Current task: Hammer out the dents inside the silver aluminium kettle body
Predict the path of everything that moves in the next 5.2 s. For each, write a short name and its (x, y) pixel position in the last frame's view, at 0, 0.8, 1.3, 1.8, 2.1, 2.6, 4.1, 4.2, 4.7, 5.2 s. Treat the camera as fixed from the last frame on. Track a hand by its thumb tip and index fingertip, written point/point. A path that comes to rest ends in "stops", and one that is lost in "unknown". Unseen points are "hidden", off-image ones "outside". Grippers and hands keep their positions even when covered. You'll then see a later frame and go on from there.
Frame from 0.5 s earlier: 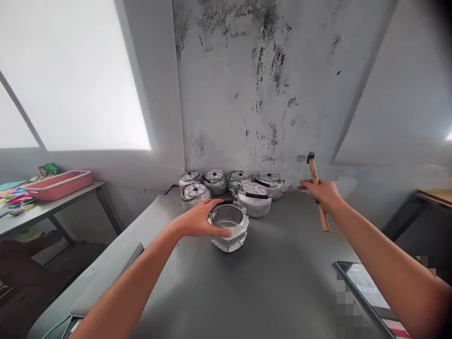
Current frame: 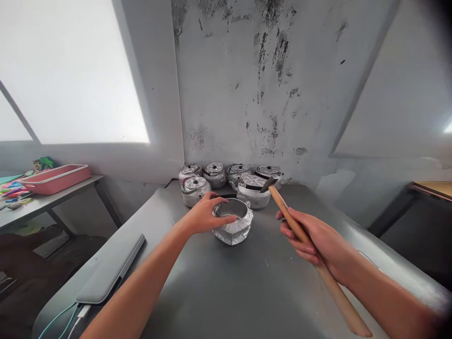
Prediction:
wooden-handled hammer: (307, 243) (267, 251) (270, 267) (273, 275) (270, 278) (266, 276) (263, 271) stops
dented lidless aluminium kettle: (232, 222) (230, 219) (238, 230) (236, 235) stops
left hand: (235, 220)/(230, 203) (223, 208)/(228, 193) (253, 233)/(251, 208) (258, 235)/(253, 210) (262, 234)/(255, 213) (260, 232)/(258, 217) (260, 232)/(258, 220) stops
right hand: (285, 209)/(280, 219) (259, 251)/(264, 265) (257, 251)/(255, 259) (256, 250)/(251, 260) (254, 258)/(249, 265) (253, 259)/(247, 270) (255, 257)/(251, 274) (254, 255)/(251, 273) (252, 253)/(253, 277) (251, 251)/(254, 277)

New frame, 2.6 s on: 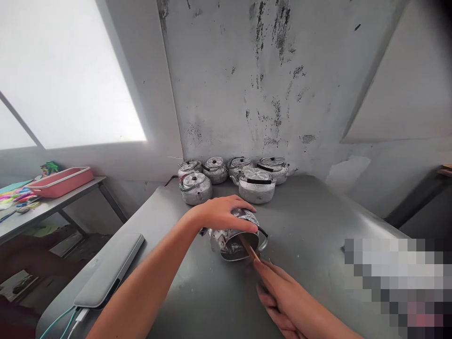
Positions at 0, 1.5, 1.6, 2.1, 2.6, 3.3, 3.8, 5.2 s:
right hand: (255, 259)/(249, 270) (257, 257)/(252, 275) (255, 255)/(252, 274) (252, 253)/(254, 279) (252, 251)/(255, 279) (254, 255)/(252, 273) (252, 252)/(254, 282) (252, 254)/(255, 280)

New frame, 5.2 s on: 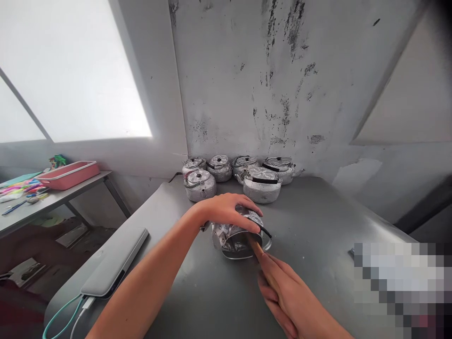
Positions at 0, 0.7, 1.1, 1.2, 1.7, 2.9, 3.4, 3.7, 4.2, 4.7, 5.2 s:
wooden-handled hammer: (268, 273) (267, 273) (266, 273) (266, 273) (269, 272) (267, 267) (263, 266) stops
right hand: (257, 253)/(259, 278) (257, 253)/(262, 284) (256, 255)/(257, 280) (256, 254)/(257, 278) (257, 253)/(260, 278) (275, 274)/(253, 240) (264, 267)/(248, 238) (263, 264)/(249, 239) (264, 265)/(251, 237) stops

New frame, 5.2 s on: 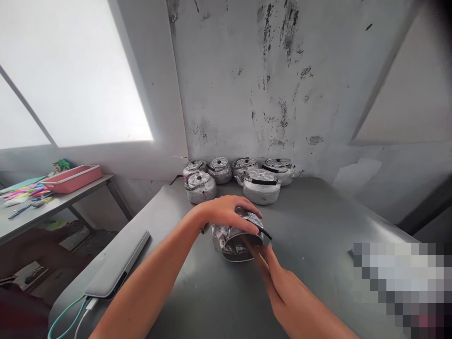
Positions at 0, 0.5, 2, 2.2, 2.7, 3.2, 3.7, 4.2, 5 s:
right hand: (262, 263)/(251, 239) (263, 264)/(253, 240) (258, 256)/(251, 245) (259, 258)/(252, 247) (257, 255)/(254, 244) (258, 252)/(252, 245) (257, 254)/(252, 244) (259, 256)/(251, 241) (267, 274)/(256, 254)

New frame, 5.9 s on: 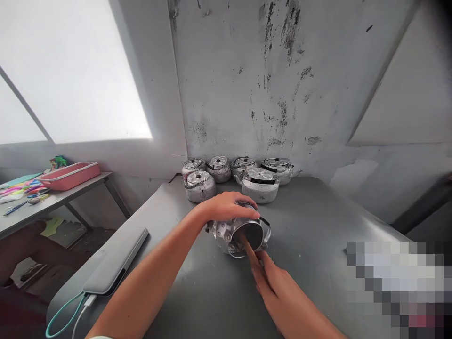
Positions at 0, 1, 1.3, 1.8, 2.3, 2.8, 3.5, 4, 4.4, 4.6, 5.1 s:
wooden-handled hammer: (255, 264) (260, 266) (257, 267) (263, 268) (273, 286) (269, 283) (267, 271) (276, 275) (272, 281) (267, 283) (271, 281)
left hand: (260, 216)/(260, 211) (264, 221)/(262, 213) (264, 224)/(262, 214) (260, 229)/(264, 218) stops
right hand: (253, 263)/(248, 268) (255, 259)/(247, 258) (254, 260)/(246, 266) (261, 258)/(253, 267) (258, 253)/(247, 255) (255, 251)/(246, 260) (256, 251)/(248, 258) (267, 273)/(255, 250) (253, 283)/(255, 281) (254, 274)/(246, 274) (262, 275)/(243, 246)

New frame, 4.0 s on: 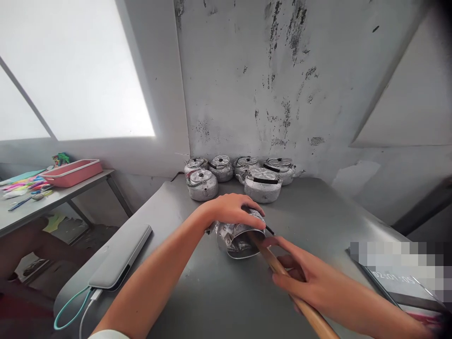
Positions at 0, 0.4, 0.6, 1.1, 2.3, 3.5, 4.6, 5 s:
wooden-handled hammer: (281, 273) (276, 278) (272, 281) (275, 278) (273, 270) stops
right hand: (272, 271)/(259, 248) (257, 280)/(260, 279) (258, 272)/(250, 272) (266, 273)/(248, 244) (268, 267)/(250, 242) (269, 266)/(251, 238) (266, 269)/(250, 245) (267, 266)/(248, 247)

